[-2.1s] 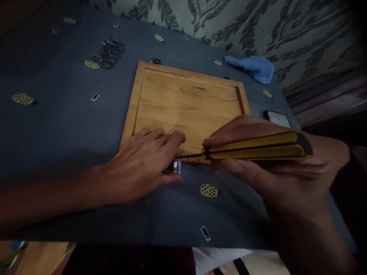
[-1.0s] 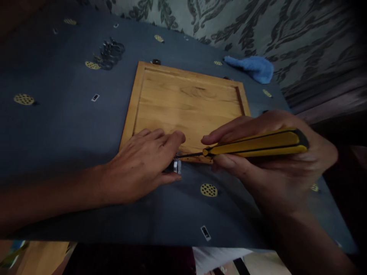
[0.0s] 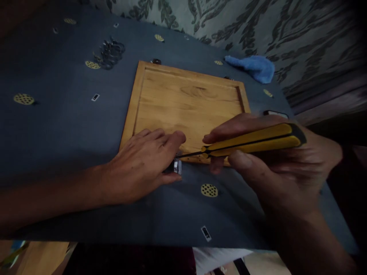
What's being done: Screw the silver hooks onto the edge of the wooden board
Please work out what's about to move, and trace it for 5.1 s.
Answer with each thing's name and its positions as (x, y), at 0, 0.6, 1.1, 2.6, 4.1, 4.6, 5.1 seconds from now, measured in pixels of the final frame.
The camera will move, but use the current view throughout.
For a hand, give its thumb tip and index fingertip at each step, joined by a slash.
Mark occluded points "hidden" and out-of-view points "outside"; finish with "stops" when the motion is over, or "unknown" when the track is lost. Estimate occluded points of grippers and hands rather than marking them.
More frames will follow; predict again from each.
yellow and black screwdriver: (242, 144) (244, 151) (269, 139) (259, 147) (246, 156) (254, 148) (248, 151)
right hand: (217, 154)/(221, 130) (213, 156)/(232, 140) (238, 161)/(247, 125) (222, 147)/(232, 146) (203, 161)/(206, 152) (211, 148)/(217, 142) (207, 157)/(212, 152)

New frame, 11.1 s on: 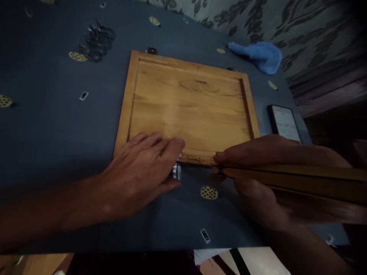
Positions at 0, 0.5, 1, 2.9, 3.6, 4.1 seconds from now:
yellow and black screwdriver: hidden (263, 177) (301, 172) hidden (257, 162) hidden
silver hook rack: (176, 169) (176, 169) (176, 168) (171, 163) (171, 164) (155, 161)
left hand: (174, 177)/(179, 155) (174, 173)/(180, 154) (173, 175)/(179, 153) (159, 180)/(175, 150) (159, 179)/(179, 151) (162, 143)/(167, 118)

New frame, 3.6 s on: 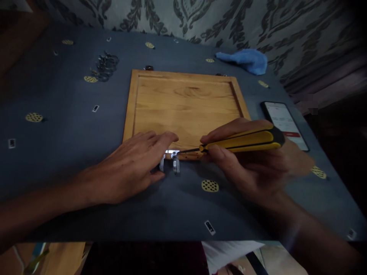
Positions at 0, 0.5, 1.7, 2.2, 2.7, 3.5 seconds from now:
yellow and black screwdriver: (232, 144) hidden (206, 115) (197, 127) stops
silver hook rack: (170, 158) (156, 155) stops
left hand: (162, 173)/(176, 146) (160, 138)/(163, 119) (79, 57)/(78, 55) (96, 75)/(90, 67) (98, 75)/(92, 67) unknown

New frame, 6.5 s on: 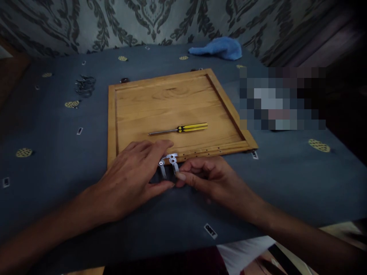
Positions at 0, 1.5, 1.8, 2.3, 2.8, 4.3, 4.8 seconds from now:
silver hook rack: (166, 163) (175, 165) stops
left hand: (171, 182)/(176, 149) (173, 175)/(177, 150) stops
right hand: (172, 173)/(179, 185) (191, 175)/(180, 165) (192, 173)/(179, 167) stops

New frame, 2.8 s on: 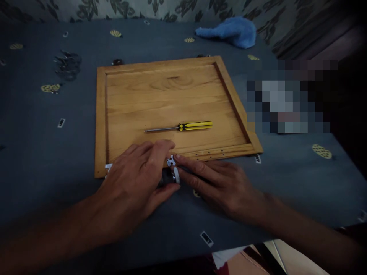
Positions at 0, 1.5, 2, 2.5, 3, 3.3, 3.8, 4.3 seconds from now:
silver hook rack: (171, 165) (172, 165) (172, 165) (166, 165) (161, 165) (163, 165) (168, 165) (168, 165)
left hand: (170, 179)/(176, 151) (171, 179)/(176, 147) (169, 178)/(175, 149) (170, 175)/(173, 136) (154, 151)/(167, 133) (161, 157)/(171, 136) (166, 178)/(176, 146) (168, 179)/(176, 146)

